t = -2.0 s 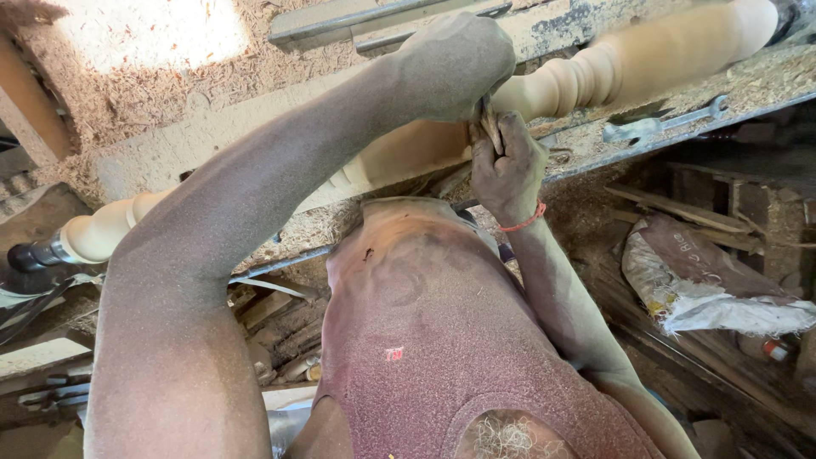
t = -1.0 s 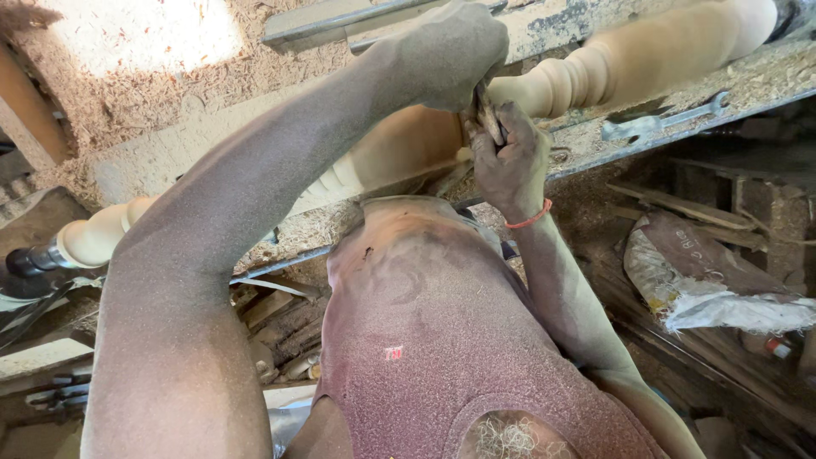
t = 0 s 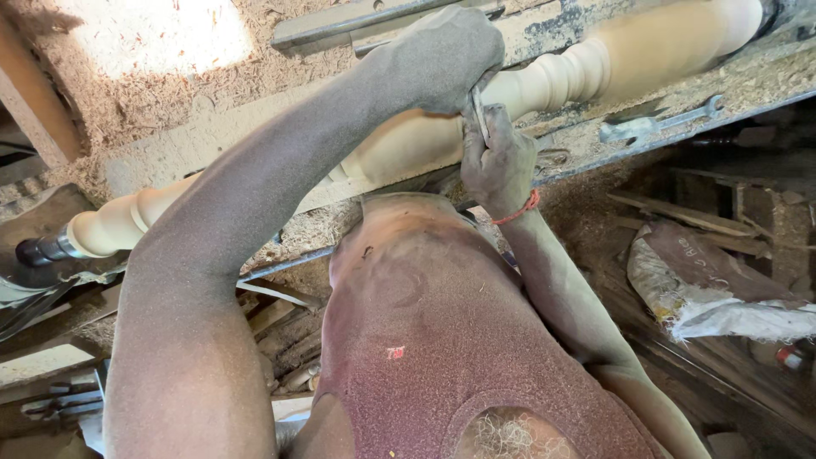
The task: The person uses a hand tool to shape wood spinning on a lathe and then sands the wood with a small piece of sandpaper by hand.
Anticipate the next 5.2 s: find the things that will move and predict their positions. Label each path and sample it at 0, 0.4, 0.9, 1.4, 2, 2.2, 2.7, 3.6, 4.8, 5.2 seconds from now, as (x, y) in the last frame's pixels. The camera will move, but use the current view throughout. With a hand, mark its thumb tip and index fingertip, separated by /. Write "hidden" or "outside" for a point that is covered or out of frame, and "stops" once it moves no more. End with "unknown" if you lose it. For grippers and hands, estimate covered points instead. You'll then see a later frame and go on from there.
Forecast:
small folded piece of sandpaper: (479, 115) (478, 111) (478, 98) (473, 106) (472, 108) (471, 107) (470, 103) (529, 157) (502, 109) (472, 113)
left hand: (464, 89)/(465, 82) (457, 88)/(461, 82) (464, 83)/(464, 71) (459, 99)/(460, 78) (452, 86)/(453, 79) (451, 84)/(452, 76) (451, 93)/(451, 74) (511, 162)/(510, 140) (482, 91)/(486, 81) (453, 88)/(459, 87)
right hand: (475, 126)/(479, 117) (472, 124)/(479, 120) (481, 114)/(476, 106) (470, 124)/(474, 114) (469, 127)/(466, 112) (471, 126)/(464, 110) (469, 116)/(463, 110) (527, 156)/(550, 114) (504, 135)/(506, 135) (477, 141)/(483, 141)

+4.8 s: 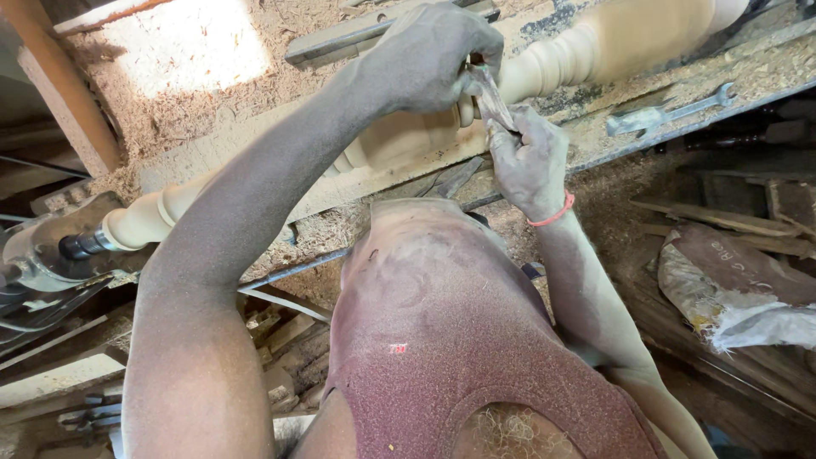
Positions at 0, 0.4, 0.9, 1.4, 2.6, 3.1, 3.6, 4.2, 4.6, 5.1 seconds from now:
small folded piece of sandpaper: (491, 99) (464, 106) (461, 117) (461, 118) (475, 99) (461, 112) (459, 110) (468, 90) (457, 107) (455, 86)
left hand: (470, 82)/(472, 72) (443, 83)/(449, 82) (440, 87)/(456, 87) (442, 87)/(454, 85) (441, 79)/(449, 73) (437, 81)/(445, 80) (436, 81)/(444, 81) (434, 70)/(444, 69) (428, 79)/(436, 83) (429, 67)/(436, 63)
right hand: (496, 125)/(498, 125) (471, 134)/(478, 133) (467, 142)/(465, 119) (467, 140)/(464, 120) (483, 122)/(476, 109) (468, 133)/(468, 126) (463, 127)/(463, 126) (477, 112)/(475, 111) (460, 124)/(458, 118) (469, 102)/(464, 105)

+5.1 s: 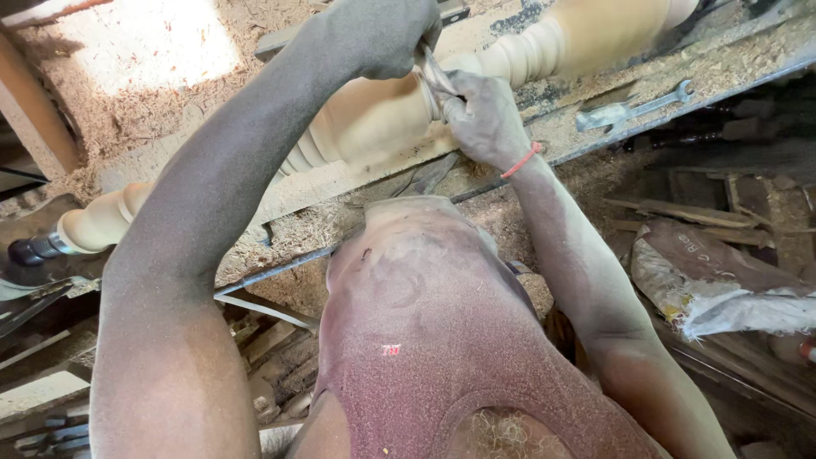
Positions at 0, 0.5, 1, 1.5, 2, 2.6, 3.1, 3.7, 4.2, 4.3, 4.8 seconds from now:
small folded piece of sandpaper: (435, 77) (469, 91) (469, 105) (453, 98) (434, 106) (427, 92) stops
left hand: (407, 57)/(414, 53) (468, 70)/(456, 57) (479, 81)/(465, 66) (447, 71)/(459, 58) (432, 81)/(430, 75) (420, 77)/(426, 78) (413, 79)/(420, 79) (418, 83)/(424, 79) (417, 83)/(425, 83) stops
right hand: (448, 92)/(444, 96) (490, 95)/(467, 107) (479, 106)/(474, 100) (457, 107)/(455, 90) (441, 111)/(438, 92) (431, 114)/(429, 83) (430, 115)/(428, 84) (433, 119)/(427, 91) (432, 121)/(428, 90) stops

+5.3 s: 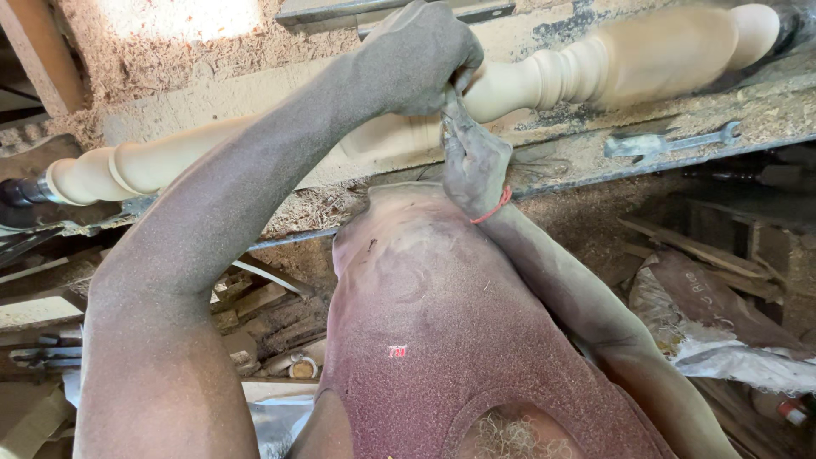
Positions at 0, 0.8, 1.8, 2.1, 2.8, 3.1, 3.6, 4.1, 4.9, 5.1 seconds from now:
small folded piece of sandpaper: (450, 97) (446, 112) (498, 114) (492, 124) (505, 135) (514, 127) (472, 103) (461, 110) (461, 104) (463, 103)
left hand: (442, 90)/(449, 88) (442, 82)/(444, 71) (499, 92)/(494, 65) (491, 128)/(481, 96) (485, 112)/(461, 100) (517, 76)/(493, 84) (443, 78)/(454, 67) (441, 79)/(441, 66) stops
right hand: (451, 127)/(451, 93) (456, 119)/(450, 92) (509, 124)/(499, 98) (500, 146)/(492, 106) (493, 161)/(535, 105) (514, 131)/(522, 102) (472, 119)/(473, 109) (458, 119)/(466, 96) stops

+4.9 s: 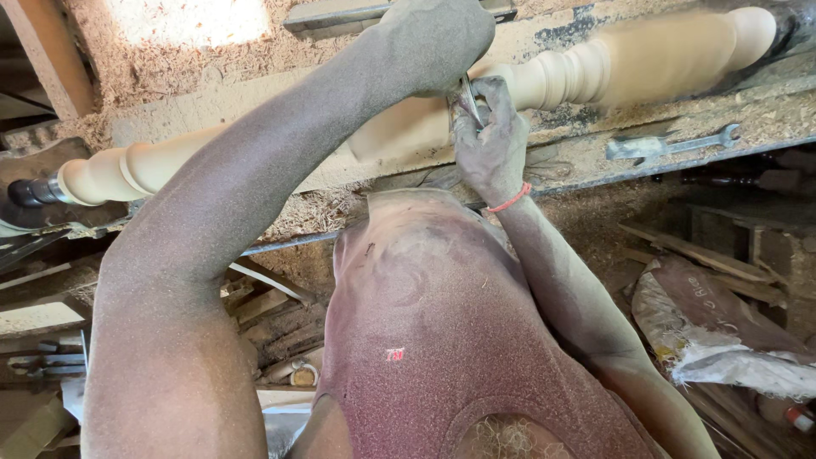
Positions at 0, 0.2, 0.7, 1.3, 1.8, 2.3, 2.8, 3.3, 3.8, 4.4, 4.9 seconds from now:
small folded piece of sandpaper: (467, 99) (468, 99) (470, 98) (475, 84) (464, 86) (484, 64) (464, 158) (430, 206) (450, 228) (464, 164) (453, 118)
left hand: (446, 76)/(445, 57) (447, 78)/(446, 58) (450, 86)/(445, 61) (439, 67)/(441, 55) (436, 71)/(434, 54) (460, 52)/(464, 37) (445, 143)/(443, 122) (403, 218)/(416, 181) (422, 217)/(437, 198) (439, 153)/(462, 141) (436, 112)/(447, 103)
right hand: (467, 111)/(467, 93) (467, 112)/(467, 92) (470, 112)/(469, 88) (468, 104)/(469, 88) (467, 111)/(477, 74) (476, 98)/(478, 81) (475, 176)/(461, 167) (454, 221)/(434, 198) (452, 243)/(435, 227) (472, 188)/(481, 142) (456, 144)/(470, 109)

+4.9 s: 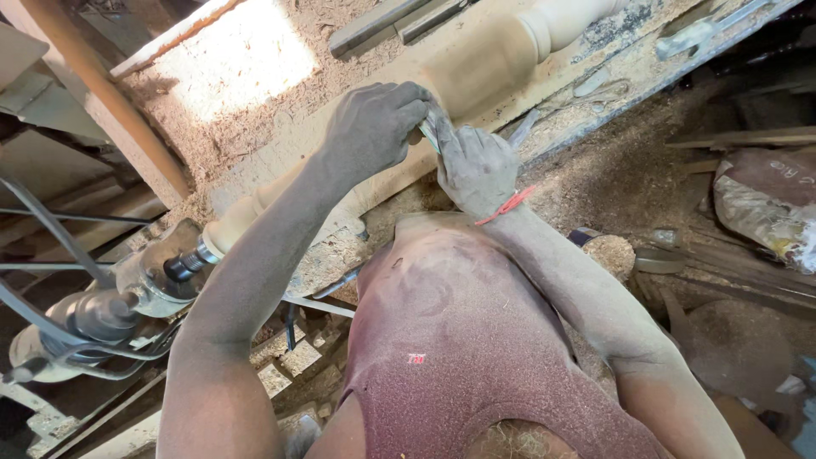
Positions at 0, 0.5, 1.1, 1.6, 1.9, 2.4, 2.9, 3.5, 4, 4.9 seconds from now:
small folded piece of sandpaper: (431, 130) (432, 124) (432, 122) (428, 117) (426, 116) (426, 114) (422, 113) (423, 112) (421, 114) (417, 128)
left hand: (415, 131)/(420, 121) (415, 124)/(428, 107) (408, 121)/(425, 110) (409, 123)/(416, 115) (413, 116)/(416, 109) (410, 119)/(412, 117) (414, 126)/(409, 116) (413, 126)/(408, 115) (413, 125)/(408, 112) (398, 121)/(411, 112)
right hand: (443, 150)/(441, 118) (444, 152)/(438, 101) (444, 160)/(439, 101) (438, 161)/(437, 109) (436, 161)/(439, 107) (436, 158)/(436, 107) (435, 156)/(437, 116) (435, 148)/(437, 107) (435, 144)/(436, 109) (432, 160)/(427, 97)

